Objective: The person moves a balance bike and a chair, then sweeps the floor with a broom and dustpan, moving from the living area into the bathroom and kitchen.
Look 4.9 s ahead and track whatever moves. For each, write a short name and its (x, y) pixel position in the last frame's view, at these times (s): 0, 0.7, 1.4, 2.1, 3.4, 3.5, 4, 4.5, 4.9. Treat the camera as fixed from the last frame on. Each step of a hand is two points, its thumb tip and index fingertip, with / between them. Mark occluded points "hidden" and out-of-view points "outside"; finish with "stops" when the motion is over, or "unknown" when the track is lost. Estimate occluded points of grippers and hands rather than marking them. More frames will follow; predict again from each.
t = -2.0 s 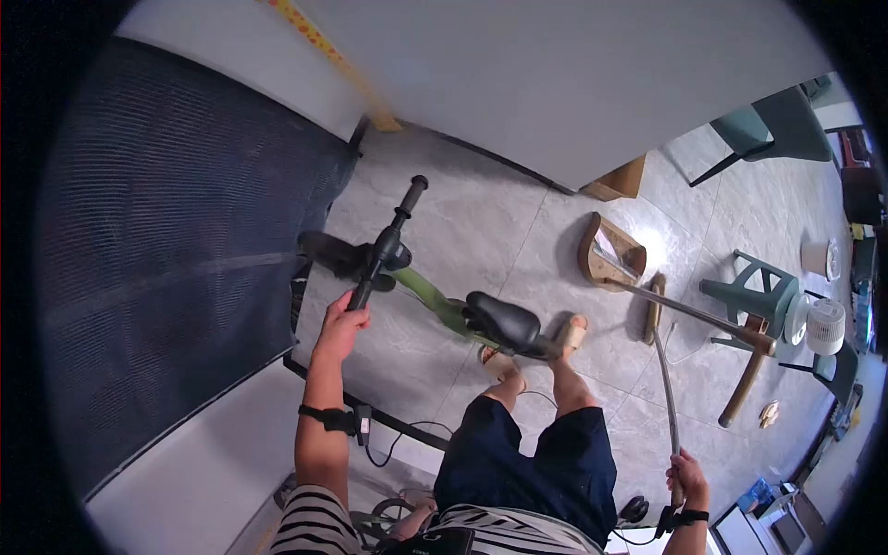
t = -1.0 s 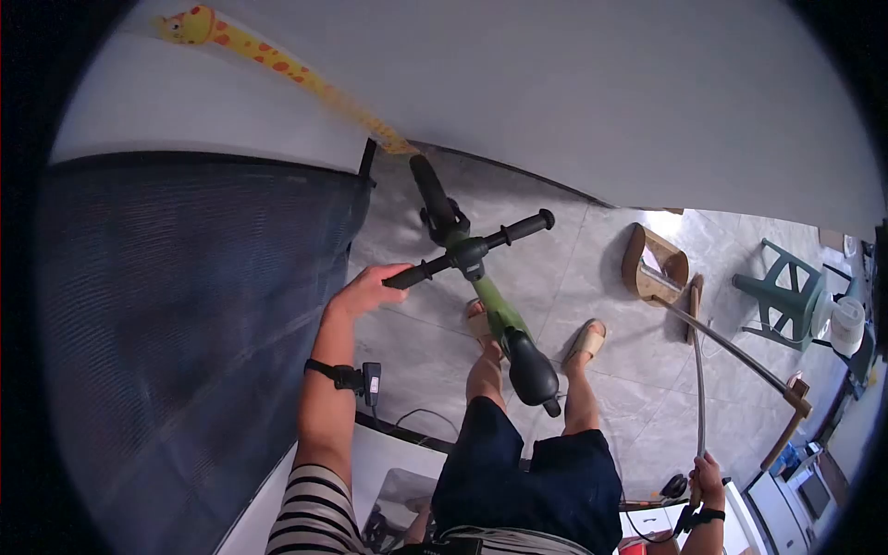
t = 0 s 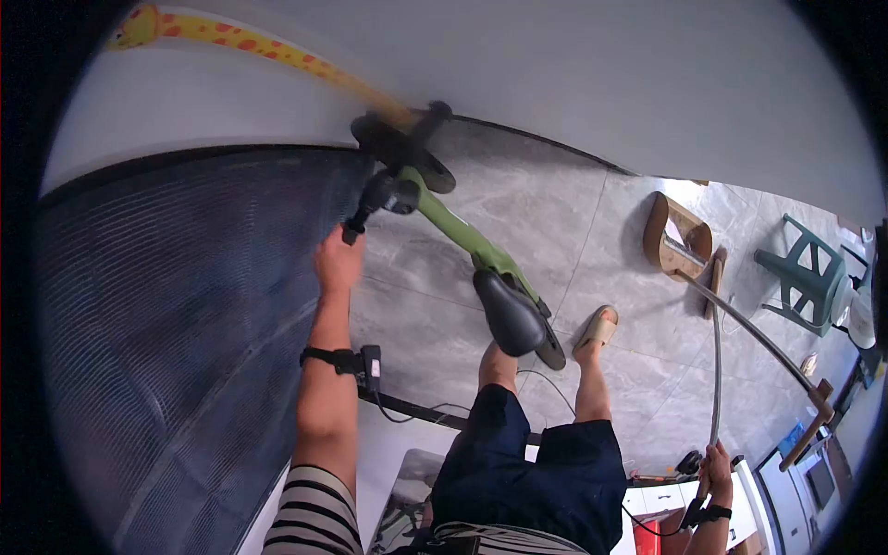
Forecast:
green balance bike: (461, 233) (461, 212) (471, 214) (519, 190) (505, 183) (504, 182) (500, 177) (490, 179) (490, 180)
left hand: (363, 231)/(348, 226) (351, 183)/(323, 180) (506, 280)/(462, 277) (538, 219)/(538, 217) (569, 213)/(548, 218) (569, 215)/(542, 222) (381, 144)/(344, 135) (370, 162)/(338, 167) (370, 158)/(339, 148)
right hand: (709, 447)/(707, 440) (701, 448)/(700, 442) (696, 452)/(698, 442) (695, 454)/(693, 447) (687, 454)/(688, 447) (687, 455)/(687, 447) (687, 453)/(690, 442) stops

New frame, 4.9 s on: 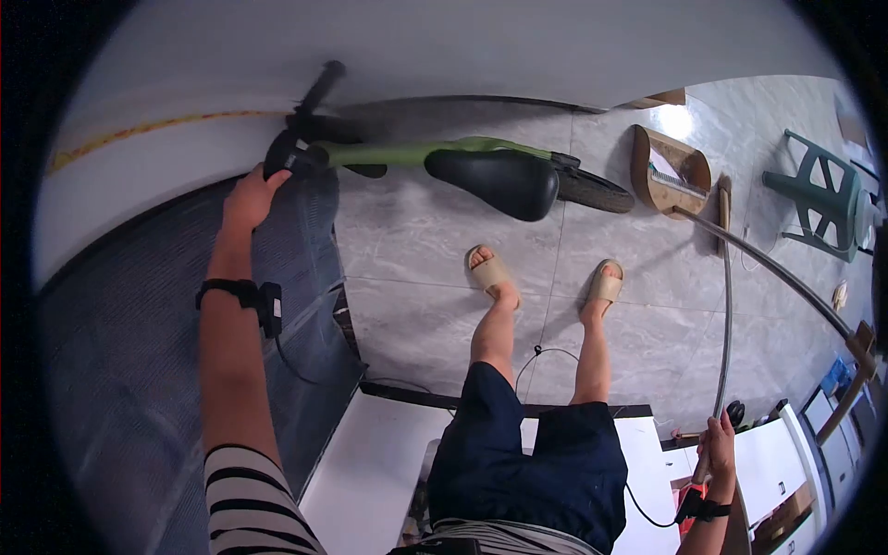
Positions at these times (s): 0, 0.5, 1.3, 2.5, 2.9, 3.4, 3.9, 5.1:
green balance bike: (419, 154) (416, 159) (428, 155) (426, 170) (417, 166) (417, 170) (411, 154) (400, 134)
long-handled broom: (728, 312) (727, 311) (734, 332) (725, 315) (722, 313) (720, 312) (714, 311) (713, 303)
left hand: (286, 169)/(264, 168) (285, 160)/(258, 159) (287, 169)/(270, 148) (297, 212)/(291, 220) (284, 184)/(277, 197) (298, 208)/(287, 209) (294, 175)/(281, 184) (283, 165)/(277, 172)
right hand: (711, 419)/(714, 404) (703, 421)/(707, 404) (707, 428)/(710, 416) (691, 417)/(691, 416) (694, 417)/(694, 416) (694, 414)/(694, 412) (681, 409)/(681, 407) (676, 404)/(676, 402)

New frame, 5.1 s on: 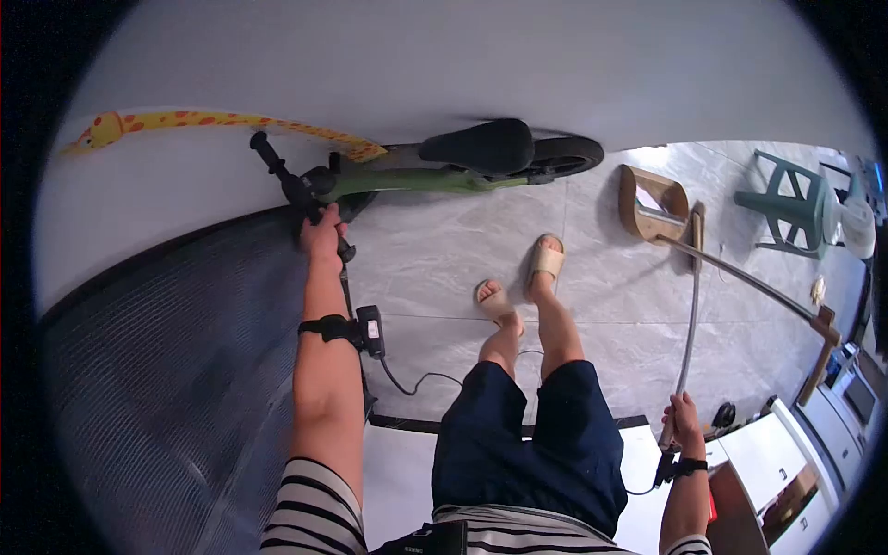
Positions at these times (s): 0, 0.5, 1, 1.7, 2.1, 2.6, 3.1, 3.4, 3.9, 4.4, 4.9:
long-handled broom: (694, 312) (698, 313) (720, 334) (771, 373) (796, 344) (822, 220) (839, 258) (850, 243) (836, 267) (835, 253) (835, 283)
brown long-handled dustpan: (653, 215) (653, 215) (653, 215) (652, 208) (648, 196) (645, 194) (645, 198) (658, 194) (682, 182) (682, 173) (684, 170)
left hand: (334, 205)/(327, 211) (322, 226)/(304, 235) (457, 311)/(444, 294) (819, 346)/(808, 300) (819, 315)/(822, 291) (807, 288)/(805, 255) (809, 296)/(804, 276) (822, 312)/(819, 297) (844, 252)/(841, 233) (845, 218)/(839, 197) (842, 204)/(836, 188)
right hand: (672, 397)/(671, 397) (677, 398)/(677, 397) (688, 414)/(690, 402) (746, 441)/(745, 428) (778, 419)/(776, 401) (823, 278)/(817, 264) (854, 300)/(846, 284) (857, 298)/(851, 290) (840, 314)/(833, 300) (831, 305)/(826, 294) (833, 369)/(824, 356)

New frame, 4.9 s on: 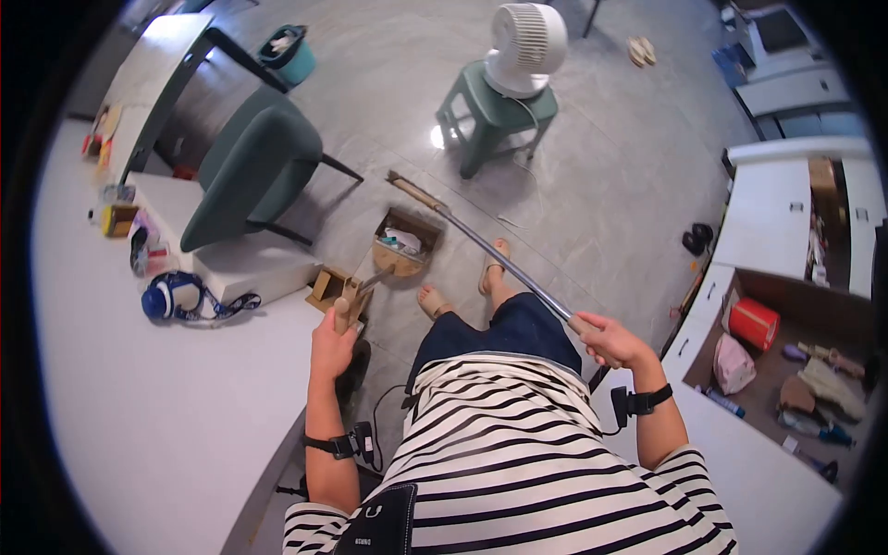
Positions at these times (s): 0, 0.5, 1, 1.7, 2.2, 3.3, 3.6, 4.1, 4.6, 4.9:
long-handled broom: (499, 258) (627, 314) (685, 358) (685, 362) (682, 312) (734, 281) (738, 237) (750, 186) (732, 114) (704, 86)
brown long-handled dustpan: (404, 250) (476, 252) (581, 281) (633, 276) (646, 247) (674, 182) (684, 185) (684, 149) (658, 96) (644, 85)
left hand: (355, 325)/(347, 309) (431, 326)/(431, 308) (606, 293)/(605, 281) (702, 250)/(703, 245) (711, 223)/(712, 230) (722, 156)/(718, 150) (734, 159)/(730, 153) (715, 108)/(710, 103) (698, 79)/(692, 74) (683, 63)/(676, 56)
right hand: (582, 338)/(574, 317) (633, 379)/(629, 370) (661, 386)/(661, 381) (674, 419)/(666, 414) (685, 365)/(676, 356) (728, 292)/(722, 294) (752, 279)/(741, 276) (762, 219)/(755, 221) (742, 134)/(736, 134) (726, 115)/(716, 108)

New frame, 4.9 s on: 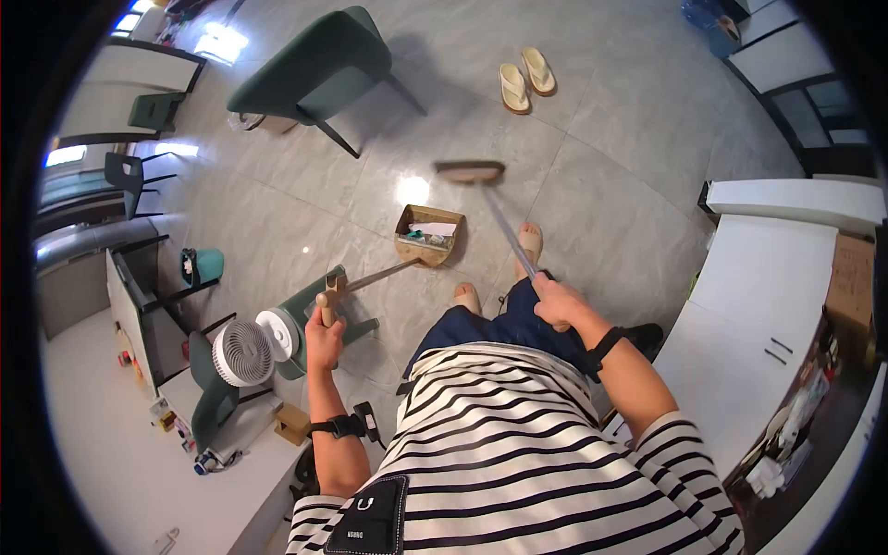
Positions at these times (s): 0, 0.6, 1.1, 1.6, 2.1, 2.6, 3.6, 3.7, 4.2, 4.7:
long-handled broom: (506, 232) (526, 162) (476, 165) (290, 201) (263, 182) (217, 155) (184, 184) (181, 173) (183, 105) (168, 135)
brown long-handled dustpan: (427, 241) (407, 231) (331, 254) (272, 273) (249, 243) (212, 204) (166, 223) (159, 216) (156, 169) (154, 163)
left hand: (340, 319)/(335, 303) (340, 369)/(332, 366) (319, 363)/(313, 360) (289, 334)/(288, 336) (264, 301)/(264, 306) (208, 269)/(209, 275) (164, 258)/(165, 259) (157, 251)/(157, 251) (143, 209)/(144, 211) (141, 201)/(142, 202)
right hand: (544, 305)/(541, 275) (614, 212)/(597, 189) (538, 199)/(535, 184) (331, 185)/(324, 181) (281, 130)/(287, 136) (232, 144)/(242, 145) (183, 160)/(195, 157) (181, 151)/(192, 148) (188, 108)/(194, 106) (169, 111)/(180, 111)

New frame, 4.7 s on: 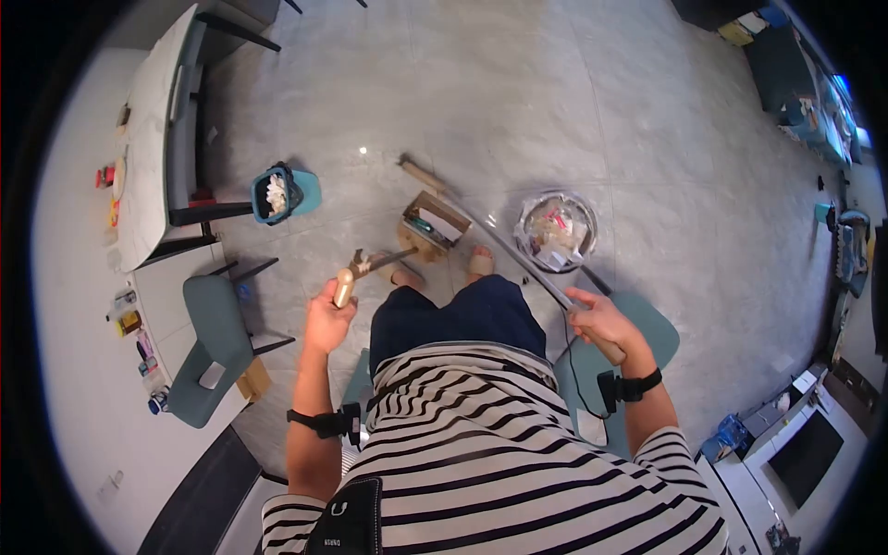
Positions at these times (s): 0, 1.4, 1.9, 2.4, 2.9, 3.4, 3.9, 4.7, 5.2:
long-handled broom: (506, 247) (366, 76) outside outside (295, 12) outside outside (265, 3) outside
brown long-handled dustpan: (430, 232) (284, 79) (304, 57) (256, 49) (243, 49) (259, 31) (254, 30) (238, 44) (232, 57)
left hand: (353, 300)/(348, 284) (233, 140)/(231, 135) (207, 137)/(206, 137) (201, 112)/(200, 114) (192, 107)/(191, 110) (212, 76)/(211, 83) (207, 71)/(203, 79) (206, 81)/(204, 87) (212, 86)/(209, 90)
right hand: (573, 319)/(565, 293) (407, 85)/(412, 87) outside outside outside outside outside outside outside

